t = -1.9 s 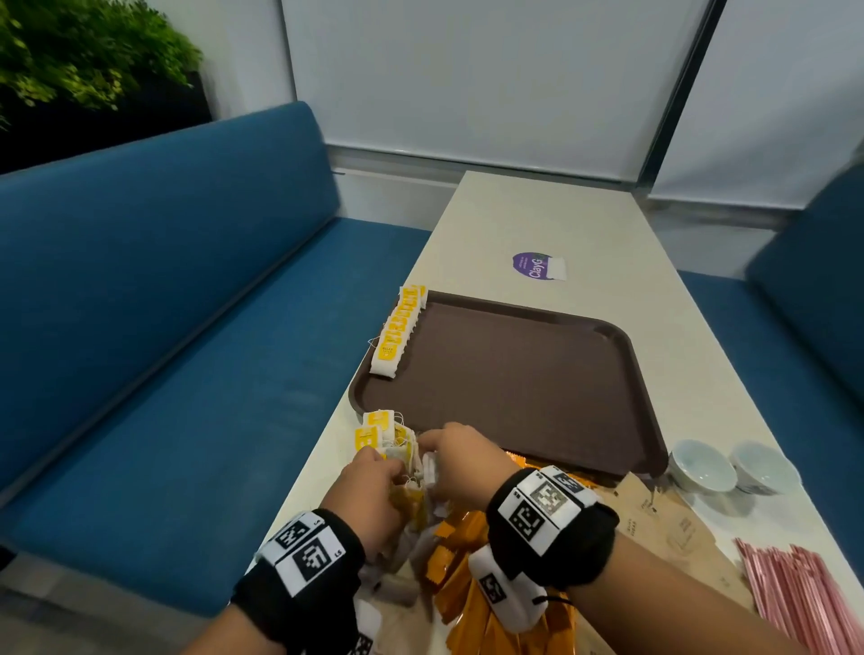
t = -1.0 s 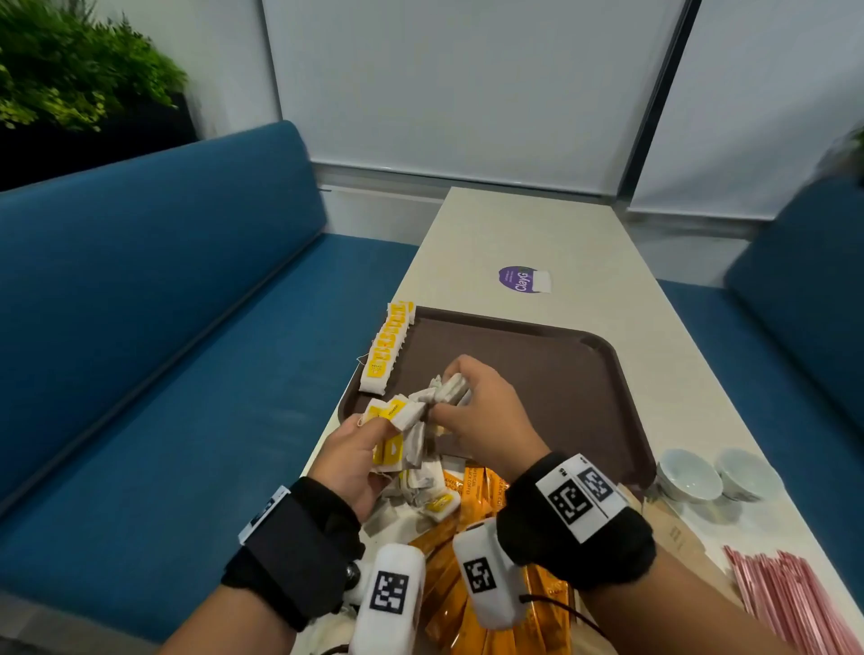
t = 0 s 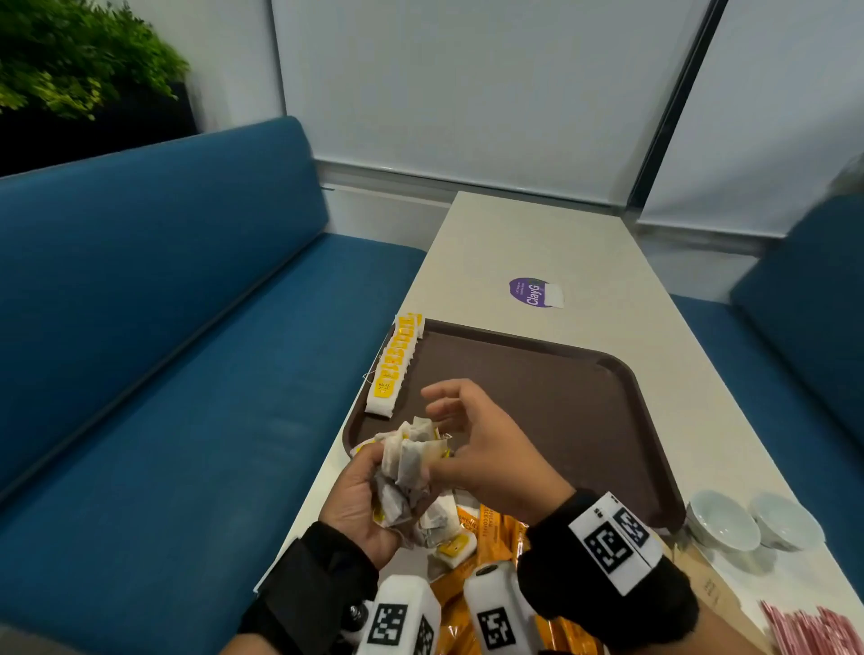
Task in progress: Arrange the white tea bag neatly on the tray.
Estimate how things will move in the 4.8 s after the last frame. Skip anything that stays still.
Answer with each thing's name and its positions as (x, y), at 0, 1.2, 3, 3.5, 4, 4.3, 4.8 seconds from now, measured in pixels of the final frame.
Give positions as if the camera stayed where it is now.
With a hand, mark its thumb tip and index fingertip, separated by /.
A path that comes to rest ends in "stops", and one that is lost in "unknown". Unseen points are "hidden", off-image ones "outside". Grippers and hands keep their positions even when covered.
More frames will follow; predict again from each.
bunch of white tea bags: (404, 470) (321, 476) (359, 510) (304, 505) (307, 498) (307, 492) (357, 502)
white tea bag with yellow tag: hidden (413, 376) (374, 411) hidden hidden hidden hidden
white tea bag with yellow tag: hidden hidden (390, 464) (376, 401) (369, 414) stops
white tea bag with yellow tag: hidden hidden hidden (310, 473) (314, 467) (314, 458) (360, 462)
left hand: (402, 436)/(427, 425) (301, 461)/(337, 436) (360, 483)/(391, 450) (284, 486)/(328, 453) (299, 446)/(329, 442) (296, 464)/(338, 444) (353, 445)/(390, 439)
right hand: (422, 466)/(418, 396) (417, 363)/(426, 364) (407, 453)/(412, 443) (376, 387)/(386, 387) (369, 399)/(372, 395) (375, 381)/(388, 371) (389, 444)/(396, 435)

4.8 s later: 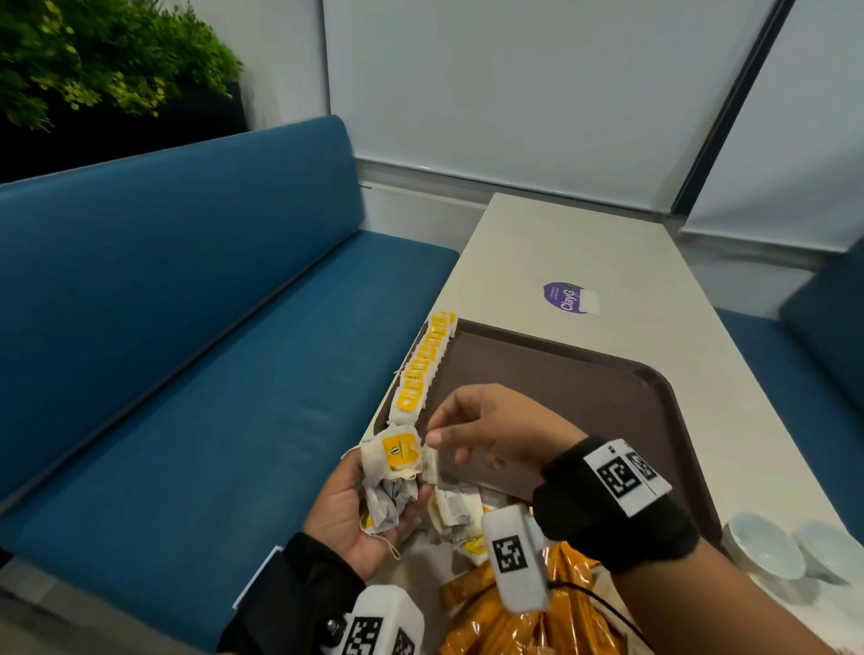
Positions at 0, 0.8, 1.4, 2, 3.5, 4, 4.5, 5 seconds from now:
bunch of white tea bags: (390, 490) (421, 516) (354, 494) (330, 482) (371, 489) (347, 492) (338, 494) (346, 489)
white tea bag with yellow tag: (394, 452) (429, 481) (440, 381) (402, 414) hidden hidden hidden hidden
white tea bag with yellow tag: hidden hidden (361, 457) (336, 448) (381, 423) (411, 399) (402, 416) (400, 419)
left hand: (390, 435)/(422, 432) (440, 477)/(443, 454) (354, 445)/(365, 452) (335, 434)/(341, 437) (357, 431)/(391, 437) (343, 442)/(358, 449) (334, 446)/(352, 450) (346, 443)/(359, 442)
right hand: (422, 437)/(429, 429) (440, 475)/(454, 470) (444, 385)/(450, 371) (402, 423)/(409, 405) (387, 420)/(399, 422) (420, 381)/(424, 385) (394, 402)/(408, 410) (398, 408)/(403, 404)

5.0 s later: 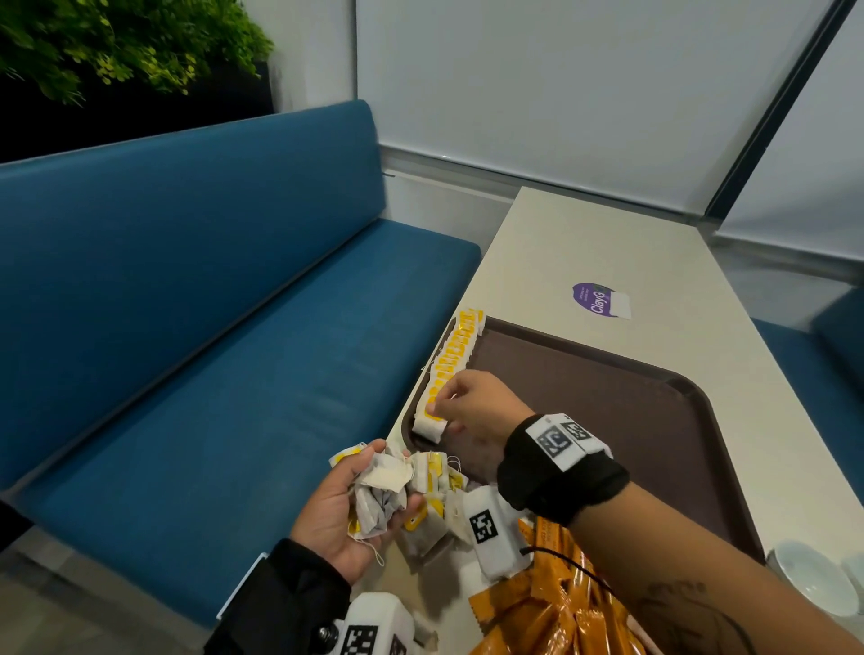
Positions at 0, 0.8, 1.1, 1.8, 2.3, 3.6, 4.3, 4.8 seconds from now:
bunch of white tea bags: (378, 492) (419, 500) (417, 497) (427, 506) (414, 504) (372, 497) (467, 481) (457, 432)
white tea bag with yellow tag: hidden (472, 476) (464, 481) (464, 471) (442, 477) (429, 422) (440, 420) hidden
white tea bag with yellow tag: hidden hidden hidden hidden hidden hidden (479, 441) (521, 301)
left hand: (378, 444)/(393, 443) (422, 456)/(434, 446) (420, 461)/(427, 444) (455, 479)/(457, 454) (440, 477)/(432, 451) (384, 457)/(390, 449) (461, 415)/(495, 429) (454, 386)/(481, 396)
right hand: (430, 409)/(436, 405) (487, 471)/(475, 467) (472, 492)/(471, 453) (477, 459)/(462, 435) (437, 493)/(451, 478) (423, 432)/(445, 406) (487, 439)/(492, 426) (525, 312)/(533, 313)

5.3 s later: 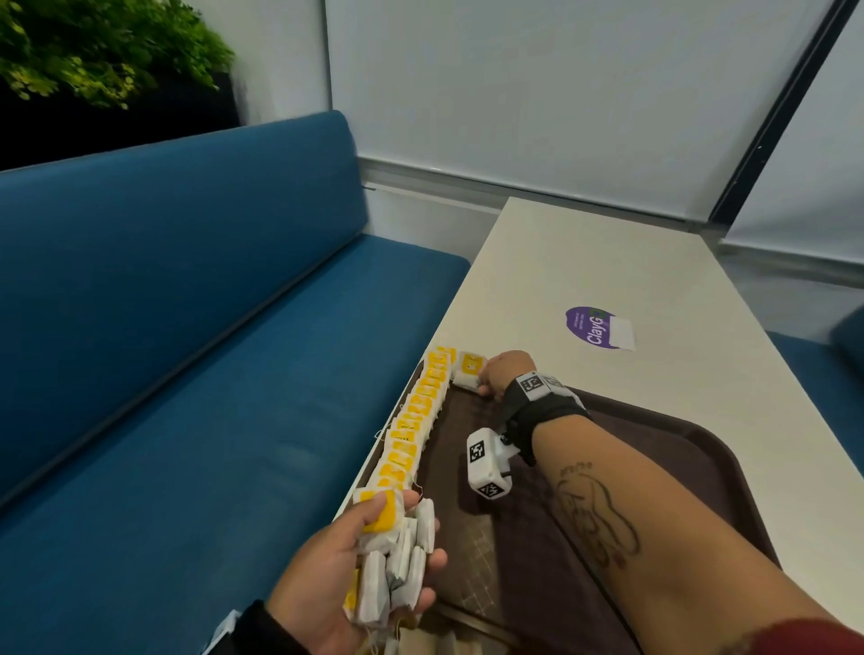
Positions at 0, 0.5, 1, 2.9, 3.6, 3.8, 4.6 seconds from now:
bunch of white tea bags: (391, 554) (403, 565) (431, 643) (376, 593) outside outside (402, 606)
white tea bag with yellow tag: (379, 515) (390, 525) (421, 571) (470, 367) (472, 381) stops
white tea bag with yellow tag: hidden hidden hidden (368, 540) (417, 577) (423, 595) (422, 500)
left hand: (394, 490)/(433, 506) (406, 498)/(446, 506) (471, 600)/(474, 567) (401, 555)/(425, 536) (444, 596)/(466, 554) (469, 637)/(480, 562) (426, 525)/(437, 530)
right hand: (476, 362)/(482, 366) (502, 364)/(505, 356) (435, 560)/(440, 541) (483, 375)/(484, 373) (425, 560)/(435, 544) (435, 594)/(440, 581) (423, 503)/(436, 495)

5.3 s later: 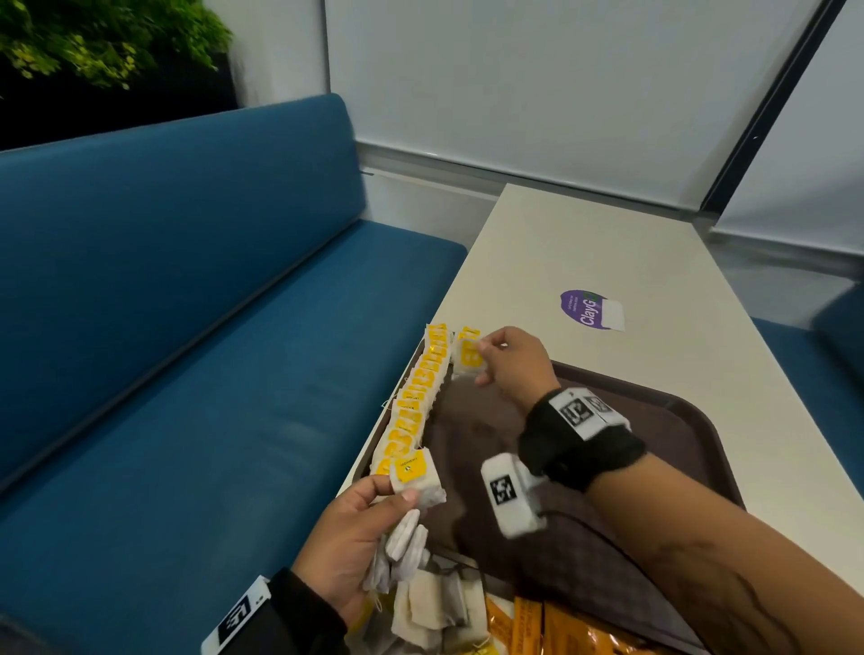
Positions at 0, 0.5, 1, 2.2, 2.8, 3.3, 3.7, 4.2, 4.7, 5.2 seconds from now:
bunch of white tea bags: (401, 544) (391, 553) (406, 548) (375, 534) (406, 557) (440, 574) (432, 559) (413, 570) (393, 520) (390, 524)
white tea bag with yellow tag: (416, 474) (408, 480) (427, 474) (463, 356) (466, 370) (466, 370) (466, 370) (466, 370) hidden hidden
white tea bag with yellow tag: hidden hidden hidden hidden hidden hidden hidden (430, 553) (477, 360) (461, 363)
left hand: (419, 492)/(418, 495) (407, 502)/(414, 505) (419, 492)/(431, 492) (387, 481)/(409, 477) (395, 467)/(439, 478) (441, 510)/(476, 516) (428, 531)/(444, 530) (445, 569)/(438, 534) (403, 535)/(402, 490) (402, 540)/(401, 497)
right hand: (480, 339)/(483, 349) (473, 342)/(476, 344) (444, 354)/(457, 375) (461, 341)/(471, 336) (412, 539)/(402, 485) (438, 573)/(438, 540) (430, 568)/(463, 529) (428, 555)/(424, 516) (480, 355)/(488, 354) (464, 353)/(468, 357)

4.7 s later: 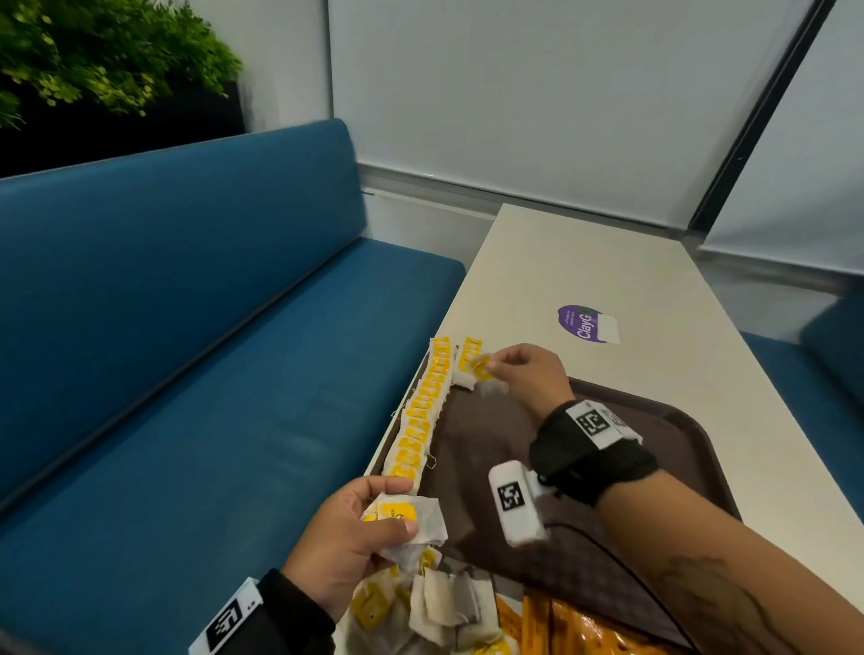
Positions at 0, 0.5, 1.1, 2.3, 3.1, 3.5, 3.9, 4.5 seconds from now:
bunch of white tea bags: (408, 521) (404, 526) (427, 528) hidden hidden hidden hidden hidden
white tea bag with yellow tag: (483, 370) (465, 374) (469, 381) hidden hidden hidden hidden hidden
white tea bag with yellow tag: hidden hidden hidden (405, 525) (425, 525) (450, 504) (478, 405) (460, 395)
left hand: (417, 536)/(415, 493) (416, 540)/(414, 500) (457, 546)/(435, 490) (411, 521)/(414, 492) (445, 536)/(419, 470) (458, 511)/(445, 469) (380, 503)/(387, 483) (377, 516)/(381, 484)
right hand: (485, 366)/(493, 365) (468, 365)/(471, 369) (439, 495)/(433, 456) (477, 375)/(473, 369) (438, 466)/(454, 447) (463, 530)/(482, 498) (484, 423)/(498, 410) (463, 394)/(463, 392)

